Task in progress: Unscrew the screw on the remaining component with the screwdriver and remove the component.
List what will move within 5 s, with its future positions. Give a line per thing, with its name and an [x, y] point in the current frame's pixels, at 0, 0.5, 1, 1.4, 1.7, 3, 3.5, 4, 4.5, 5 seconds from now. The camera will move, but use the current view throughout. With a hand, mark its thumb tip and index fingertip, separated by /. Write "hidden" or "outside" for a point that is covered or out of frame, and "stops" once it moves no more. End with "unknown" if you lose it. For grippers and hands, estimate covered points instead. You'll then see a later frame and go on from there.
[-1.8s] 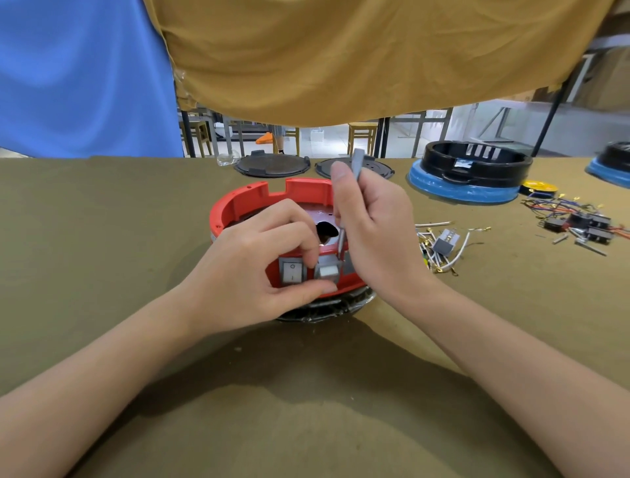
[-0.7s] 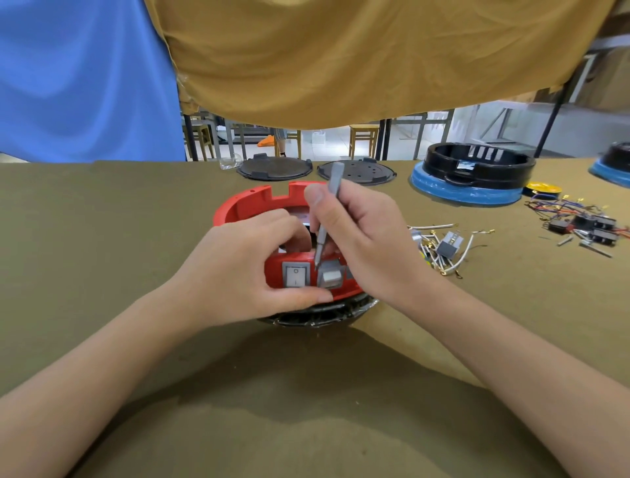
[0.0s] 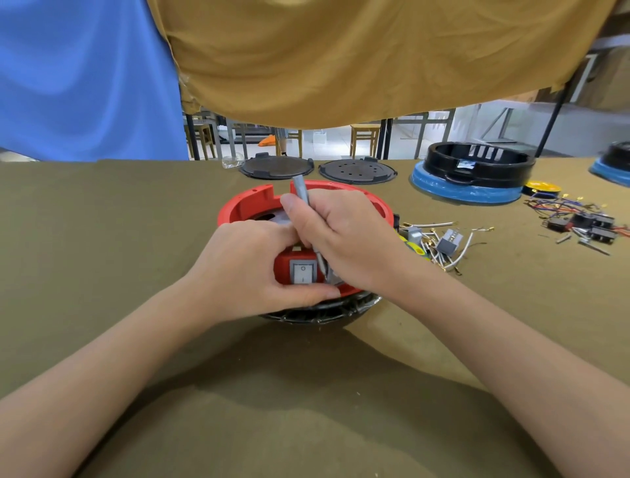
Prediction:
slim grey screwdriver: [311, 225] [311, 228] [360, 203] [346, 209] [344, 209] [326, 215] [317, 218] [312, 223] [364, 201] [353, 209]
left hand: [342, 285]/[324, 253] [344, 286]/[327, 255] [339, 283]/[314, 261] [343, 284]/[321, 260] [342, 282]/[321, 260] [338, 284]/[321, 259] [342, 285]/[329, 259] [343, 286]/[333, 256] [341, 285]/[318, 265] [339, 281]/[318, 262]
right hand: [288, 195]/[307, 239] [288, 197]/[306, 239] [347, 167]/[350, 216] [332, 174]/[339, 228] [328, 173]/[338, 225] [308, 192]/[314, 232] [295, 187]/[314, 235] [288, 193]/[312, 238] [355, 161]/[352, 215] [339, 177]/[345, 225]

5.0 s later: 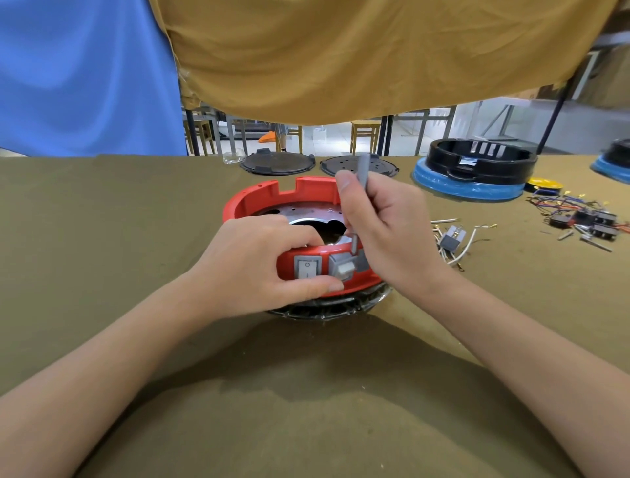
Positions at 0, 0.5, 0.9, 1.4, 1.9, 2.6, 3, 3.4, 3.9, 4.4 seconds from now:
slim grey screwdriver: [358, 204] [344, 210] [356, 203] [326, 214] [367, 177] [375, 227] [369, 250] [358, 256] [346, 264] [332, 258]
round red appliance housing: [310, 245] [311, 245] [310, 245] [311, 246] [303, 246] [238, 244] [238, 245] [233, 245] stops
grey push-button switch: [342, 266] [342, 266] [342, 266] [342, 266] [344, 264] [325, 229] [325, 227] stops
left hand: [344, 276]/[323, 257] [343, 279]/[327, 258] [321, 262]/[331, 248] [322, 266]/[338, 256] [334, 260]/[330, 255] [308, 247]/[313, 231] [311, 251]/[313, 223] [305, 252]/[306, 229] stops
right hand: [344, 172]/[350, 220] [322, 174]/[340, 226] [341, 165]/[347, 216] [303, 186]/[321, 233] [356, 145]/[353, 188] [352, 226]/[357, 227] [345, 237]/[341, 247] [325, 272]/[324, 268] [328, 249]/[332, 260] [317, 258]/[322, 270]

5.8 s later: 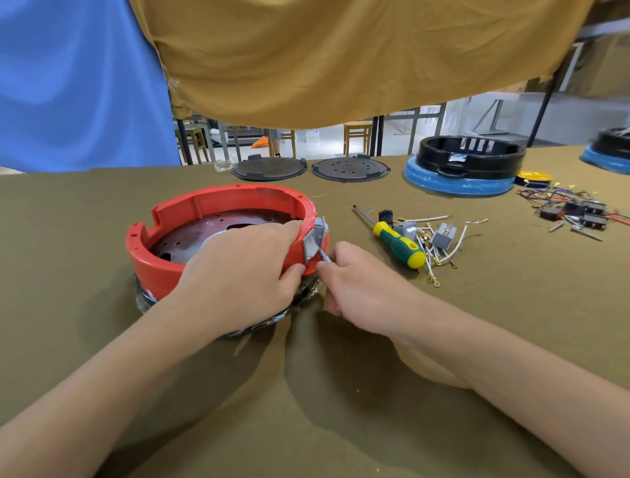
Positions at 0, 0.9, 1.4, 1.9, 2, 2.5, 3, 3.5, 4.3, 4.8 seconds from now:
slim grey screwdriver: [327, 259] [327, 255] [339, 254] [325, 252] [328, 251] [328, 260] [333, 256] [363, 252] [354, 216] [437, 180]
right hand: [322, 267]/[326, 284] [323, 256]/[326, 268] [332, 254]/[339, 265] [321, 248]/[328, 261] [328, 250]/[332, 263] [317, 259]/[321, 267] [322, 256]/[325, 264] [342, 253]/[346, 259] [335, 252]/[348, 239] [402, 200]/[421, 196]

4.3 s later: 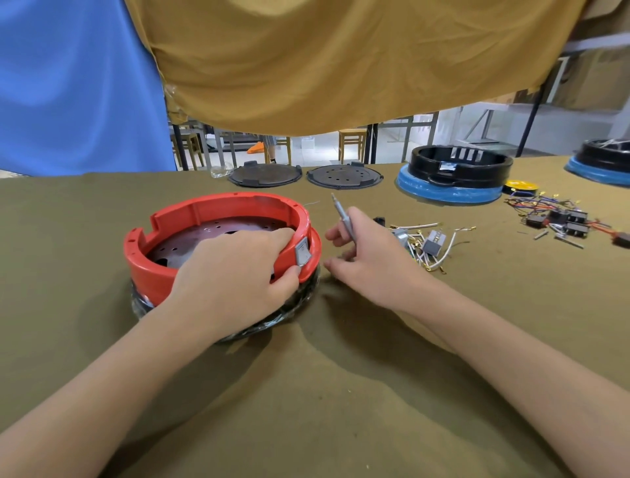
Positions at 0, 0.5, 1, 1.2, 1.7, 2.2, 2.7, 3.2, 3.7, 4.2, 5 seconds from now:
slim grey screwdriver: [348, 223] [427, 190] [446, 184] [414, 178] [366, 211] [326, 192] [328, 205] [310, 211] [313, 205] [307, 211] [320, 212]
round red appliance housing: [222, 262] [228, 261] [245, 257] [247, 256] [287, 250] [287, 249] [286, 248] [292, 248] stops
left hand: [299, 258]/[292, 247] [300, 257]/[296, 247] [303, 261]/[307, 243] [304, 257]/[305, 252] [293, 265]/[314, 245] [314, 273]/[309, 248] [325, 274]/[310, 251] [327, 276]/[306, 253] [331, 268]/[307, 255] [335, 268]/[312, 256] [333, 265]/[299, 272]
right hand: [328, 258]/[342, 246] [394, 208]/[411, 204] [430, 195]/[428, 206] [413, 186]/[399, 201] [359, 224]/[350, 211] [324, 175]/[323, 186] [326, 172]/[324, 190] [295, 169]/[302, 202] [299, 164]/[302, 189] [287, 171]/[298, 207] [308, 169]/[309, 205]

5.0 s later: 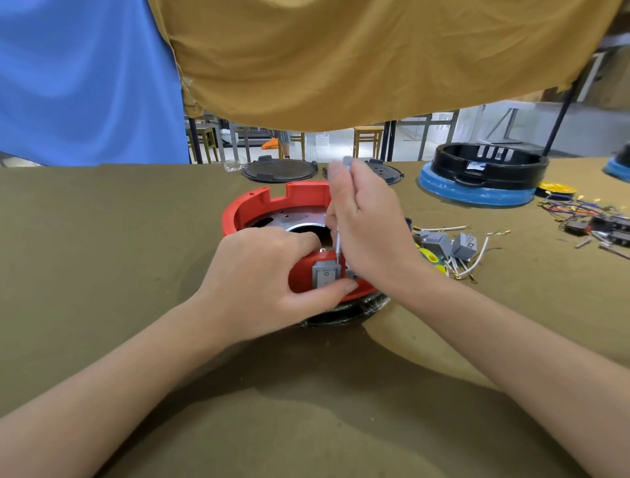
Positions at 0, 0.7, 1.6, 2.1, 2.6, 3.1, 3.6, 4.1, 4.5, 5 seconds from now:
slim grey screwdriver: [342, 211] [328, 205] [349, 199] [354, 209] [345, 203] [348, 201] [357, 210] [333, 215] [350, 211] [349, 208]
left hand: [357, 272]/[316, 277] [351, 268]/[339, 264] [352, 273]/[316, 280] [352, 275]/[316, 276] [353, 273]/[319, 277] [355, 275]/[320, 277] [357, 283]/[320, 276] [356, 283]/[330, 265] [341, 283]/[318, 268] [342, 286]/[320, 267]
right hand: [331, 162]/[330, 203] [306, 163]/[318, 201] [340, 168]/[336, 202] [354, 161]/[344, 200] [338, 162]/[327, 205] [338, 163]/[331, 205] [357, 160]/[353, 205] [319, 168]/[327, 213] [342, 162]/[341, 207] [340, 160]/[338, 210]

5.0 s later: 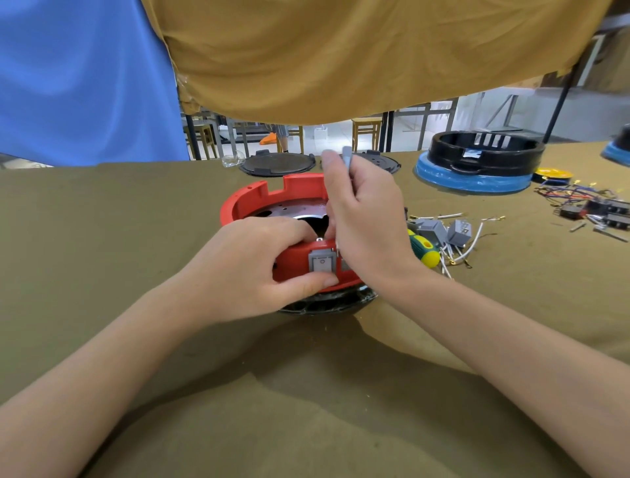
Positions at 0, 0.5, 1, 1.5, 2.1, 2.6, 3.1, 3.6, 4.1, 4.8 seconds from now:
slim grey screwdriver: [343, 197] [335, 199] [342, 201] [345, 199] [334, 200] [348, 189] [304, 204] [321, 200] [296, 214] [300, 215]
left hand: [337, 271]/[317, 255] [341, 273]/[317, 255] [340, 276]/[319, 256] [343, 275]/[319, 256] [342, 274]/[321, 255] [336, 276]/[317, 256] [338, 275]/[315, 257] [345, 274]/[308, 268] [348, 279]/[329, 253] [350, 278]/[331, 253]
right hand: [332, 150]/[333, 200] [318, 152]/[323, 206] [328, 151]/[332, 202] [335, 145]/[338, 200] [316, 154]/[328, 210] [336, 143]/[339, 194] [277, 177]/[302, 212] [292, 168]/[315, 210] [261, 187]/[300, 220] [266, 187]/[303, 222]

